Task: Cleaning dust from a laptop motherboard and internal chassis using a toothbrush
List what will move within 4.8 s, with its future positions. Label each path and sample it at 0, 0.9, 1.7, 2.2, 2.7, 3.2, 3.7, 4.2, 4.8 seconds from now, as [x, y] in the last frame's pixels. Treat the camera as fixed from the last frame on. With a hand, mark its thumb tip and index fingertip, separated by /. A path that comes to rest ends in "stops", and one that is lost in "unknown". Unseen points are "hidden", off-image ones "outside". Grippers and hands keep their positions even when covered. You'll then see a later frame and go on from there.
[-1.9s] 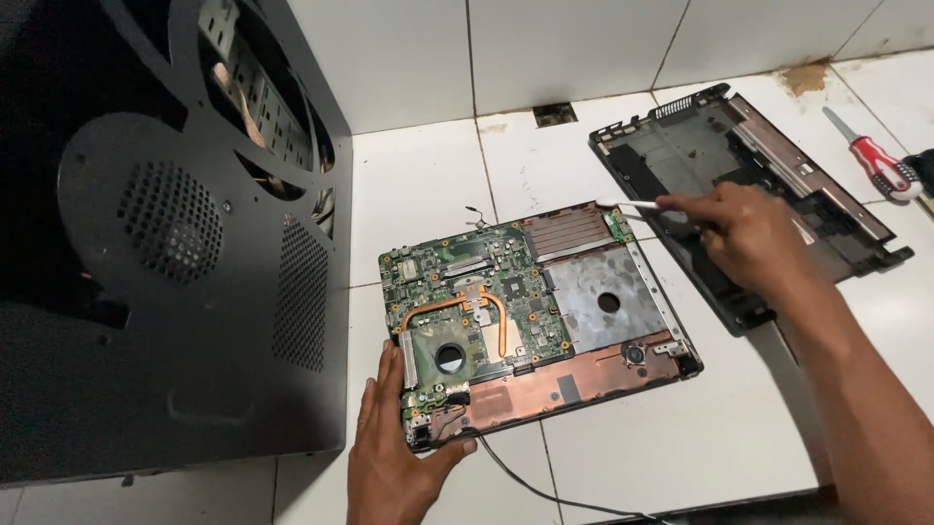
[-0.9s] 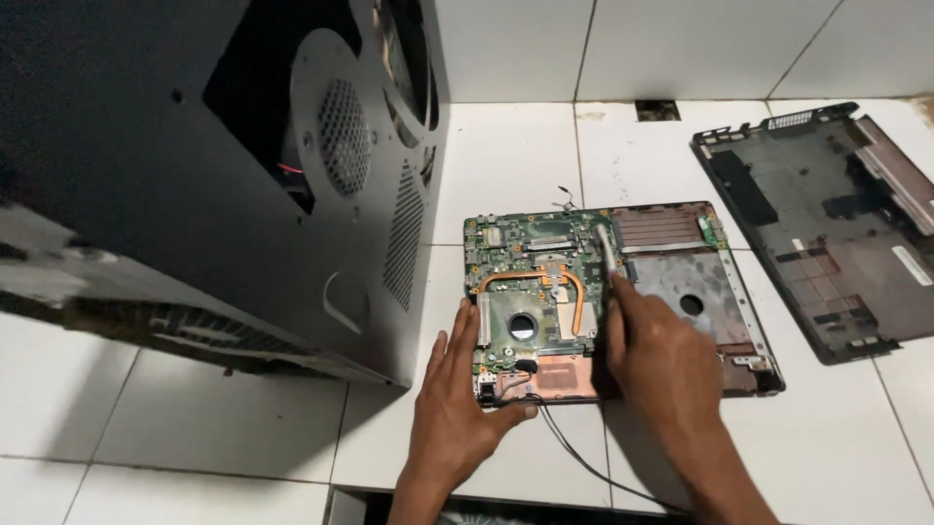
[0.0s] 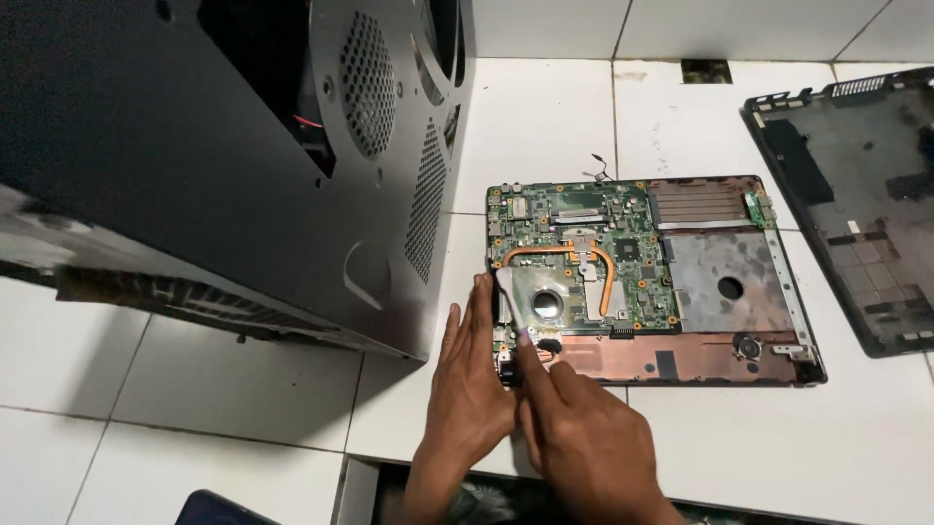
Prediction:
white and purple toothbrush: [524, 335] [550, 396] [667, 400] [691, 392] [700, 380] [680, 354] [664, 336] [765, 373] [747, 255]
open laptop chassis with motherboard: [645, 280] [645, 280] [645, 280] [645, 280] [645, 280] [645, 280] [645, 280] [648, 279] [624, 272]
left hand: [520, 373]/[483, 280] [540, 386]/[494, 285] [558, 388]/[491, 283] [558, 388]/[492, 284] [556, 388]/[492, 283] [557, 387]/[492, 283] [554, 388]/[493, 283] [560, 390]/[496, 290] [659, 498]/[582, 368]
right hand: [526, 394]/[522, 337] [582, 452]/[552, 405] [715, 454]/[673, 405] [736, 439]/[701, 402] [733, 437]/[715, 384] [708, 412]/[693, 363] [686, 387]/[670, 341] [786, 426]/[805, 374] [766, 289]/[755, 268]

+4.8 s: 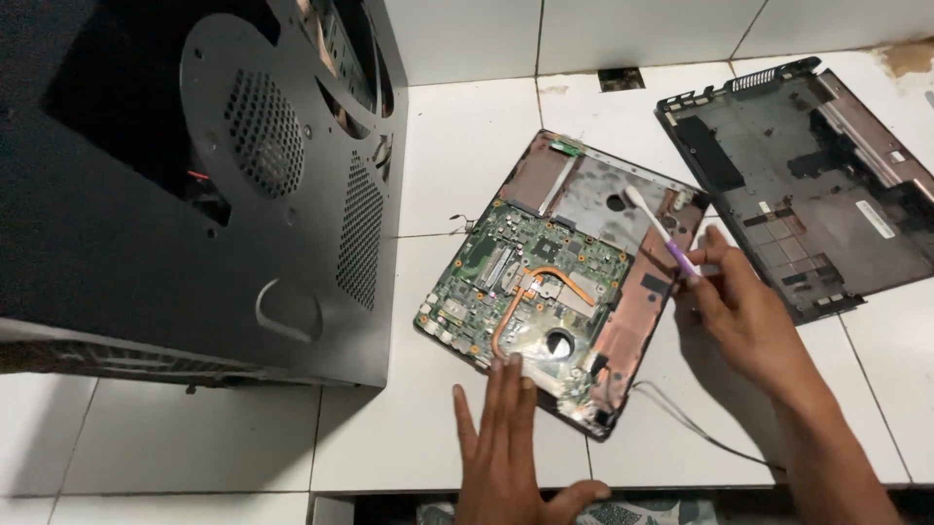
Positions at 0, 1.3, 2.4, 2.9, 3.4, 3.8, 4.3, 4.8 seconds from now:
white and purple toothbrush: [676, 249] [696, 332] [568, 354] [579, 355] [591, 360] [571, 356] [584, 331] [545, 365]
open laptop chassis with motherboard: [563, 277] [545, 223] stops
left hand: [611, 492]/[529, 375] [501, 366]/[486, 317] [488, 358]/[483, 315] [478, 359]/[483, 318] [476, 359]/[479, 318] [478, 361]/[479, 318] [477, 362]/[478, 320] [484, 357]/[469, 321]
right hand: [695, 280]/[685, 260] [722, 357]/[701, 324] [578, 368]/[575, 355] [589, 371]/[584, 352] [621, 378]/[598, 352] [589, 370]/[574, 352] [629, 357]/[594, 322] [576, 401]/[554, 362]

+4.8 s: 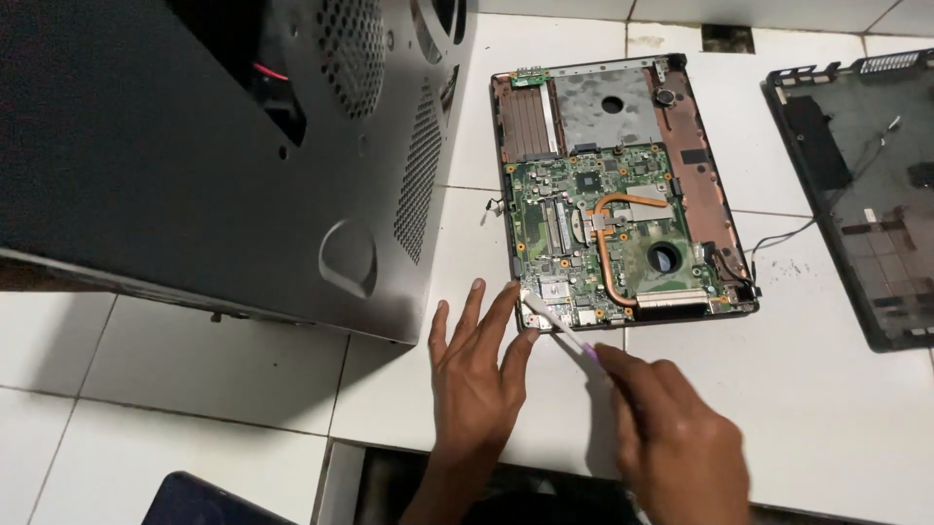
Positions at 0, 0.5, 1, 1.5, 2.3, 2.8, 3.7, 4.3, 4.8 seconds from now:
white and purple toothbrush: [590, 350] [549, 368] [601, 333] [737, 350] [792, 346] [717, 342] [825, 337] [780, 344] [684, 353]
right hand: [618, 393]/[601, 349] [571, 416]/[569, 365] [644, 382]/[617, 332] [769, 388]/[754, 348] [816, 377]/[809, 339] [734, 368]/[725, 340] [862, 375]/[847, 329] [787, 368]/[791, 334] [693, 376]/[684, 351]

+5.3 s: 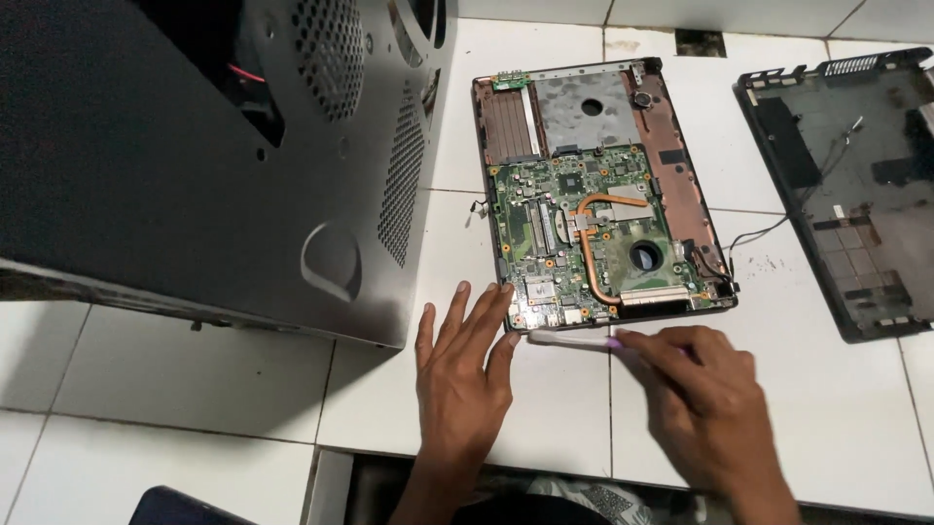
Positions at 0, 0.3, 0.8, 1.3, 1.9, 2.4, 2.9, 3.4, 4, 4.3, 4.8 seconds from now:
white and purple toothbrush: [613, 343] [600, 343] [617, 337] [671, 337] [686, 336] [721, 330] [742, 334] [746, 342] [710, 336] [737, 335] [742, 334]
right hand: [630, 366]/[618, 341] [615, 364]/[603, 340] [630, 361]/[620, 336] [683, 360]/[673, 334] [700, 361]/[695, 333] [729, 355]/[728, 326] [754, 360]/[753, 327] [766, 364]/[758, 331] [727, 364]/[720, 326] [750, 361]/[748, 322] [755, 354]/[751, 320]

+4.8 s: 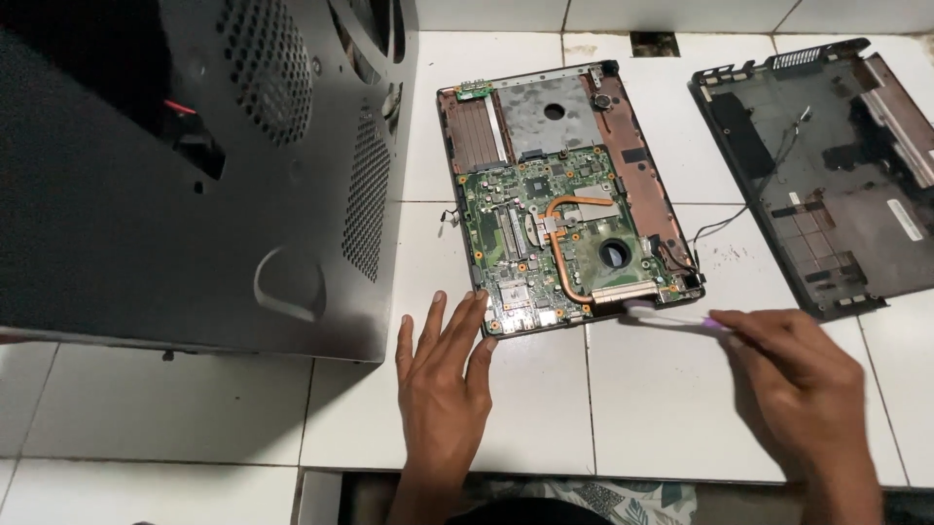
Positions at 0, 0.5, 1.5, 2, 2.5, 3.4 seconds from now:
white and purple toothbrush: [712, 324] [740, 324] [726, 356] [673, 318] [718, 361] [732, 333]
right hand: [726, 343]/[719, 310] [769, 347]/[751, 314] [753, 396]/[742, 350] [685, 368]/[681, 318] [734, 415]/[730, 357] [744, 372]/[744, 325]

